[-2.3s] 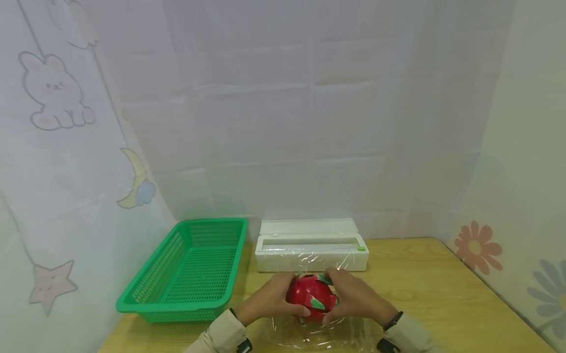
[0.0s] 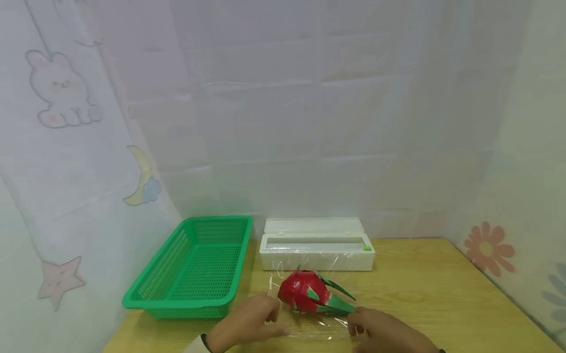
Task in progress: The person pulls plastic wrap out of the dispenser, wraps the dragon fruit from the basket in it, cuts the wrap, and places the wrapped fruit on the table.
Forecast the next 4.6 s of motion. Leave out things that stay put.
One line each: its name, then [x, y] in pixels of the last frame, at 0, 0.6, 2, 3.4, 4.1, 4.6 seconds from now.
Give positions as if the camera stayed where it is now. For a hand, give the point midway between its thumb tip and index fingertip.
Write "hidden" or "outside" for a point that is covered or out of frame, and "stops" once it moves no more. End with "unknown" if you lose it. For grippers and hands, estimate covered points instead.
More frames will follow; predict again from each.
red dragon fruit: [309, 292] [309, 292] [309, 292] [316, 290] [317, 302] [316, 302]
left hand: [288, 329] [277, 336] [274, 334] [291, 279] [304, 281] [291, 300]
right hand: [359, 344] [370, 342] [380, 339] [363, 283] [353, 290] [356, 311]

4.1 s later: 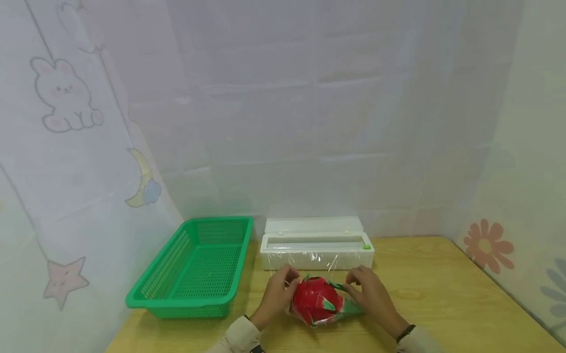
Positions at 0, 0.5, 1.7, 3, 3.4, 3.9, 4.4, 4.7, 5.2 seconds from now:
red dragon fruit: [317, 299] [317, 299] [317, 298] [318, 286] [319, 282] [318, 280] [318, 278] [317, 269] [316, 256]
clear plastic wrap sheet: [321, 298] [321, 299] [318, 297] [320, 286] [321, 282] [321, 280] [321, 277] [320, 269] [319, 257]
left hand: [305, 279] [292, 298] [291, 320] [298, 276] [309, 279] [313, 282] [311, 279] [309, 273] [310, 259]
right hand: [352, 287] [356, 307] [349, 304] [350, 301] [351, 295] [349, 295] [350, 290] [351, 281] [352, 264]

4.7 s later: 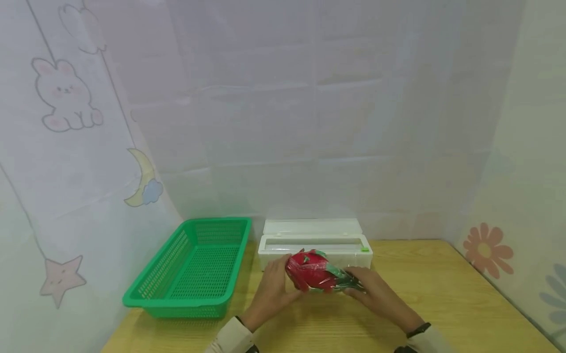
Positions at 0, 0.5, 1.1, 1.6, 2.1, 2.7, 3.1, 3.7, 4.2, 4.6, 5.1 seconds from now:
red dragon fruit: [314, 271] [313, 257] [314, 239] [312, 226] [311, 218] [310, 217] [311, 222] [310, 228] [311, 233] [313, 243] [314, 264]
clear plastic wrap sheet: [317, 271] [317, 258] [317, 241] [316, 229] [315, 222] [315, 221] [315, 226] [315, 231] [316, 235] [318, 245] [320, 265]
left hand: [306, 274] [307, 260] [307, 240] [307, 228] [304, 218] [302, 215] [302, 218] [300, 223] [300, 228] [299, 241] [300, 259]
right hand: [349, 283] [349, 265] [350, 248] [349, 234] [350, 224] [352, 220] [354, 221] [353, 224] [354, 228] [352, 238] [354, 262]

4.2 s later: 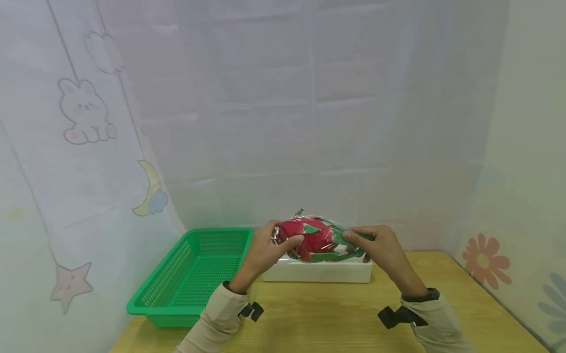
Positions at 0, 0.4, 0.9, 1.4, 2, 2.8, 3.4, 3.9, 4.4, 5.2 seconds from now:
red dragon fruit: [310, 239] [312, 249] [314, 270] [316, 291] [316, 294] [317, 290] [319, 289] [319, 289] [319, 290] [326, 296]
clear plastic wrap sheet: [316, 241] [317, 251] [319, 271] [321, 289] [320, 289] [318, 288] [320, 288] [320, 289] [322, 289] [334, 296]
left hand: [300, 234] [299, 247] [300, 265] [299, 288] [303, 288] [307, 278] [322, 280] [322, 284] [322, 279] [350, 250]
right hand: [352, 235] [350, 244] [352, 267] [350, 287] [348, 288] [334, 296] [337, 296] [336, 295] [337, 295] [369, 259]

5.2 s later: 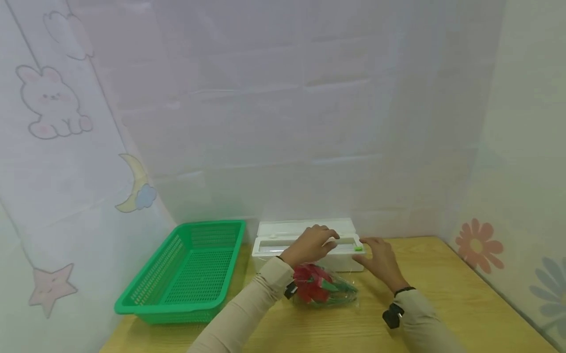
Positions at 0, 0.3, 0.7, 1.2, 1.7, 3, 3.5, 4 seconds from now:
left hand: [343, 242] [354, 240] [362, 241] [368, 251] [365, 253] [364, 250] [348, 251] [347, 251]

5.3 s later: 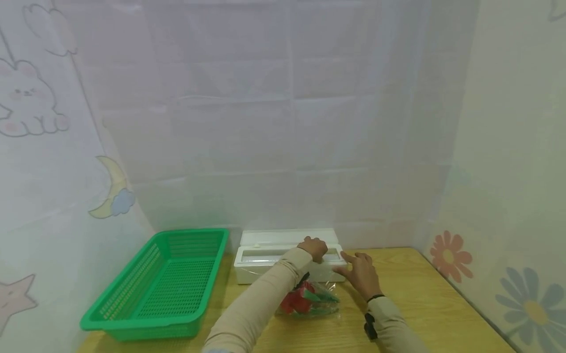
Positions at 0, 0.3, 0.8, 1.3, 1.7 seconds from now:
left hand: [327, 261] [320, 261] [301, 261] stops

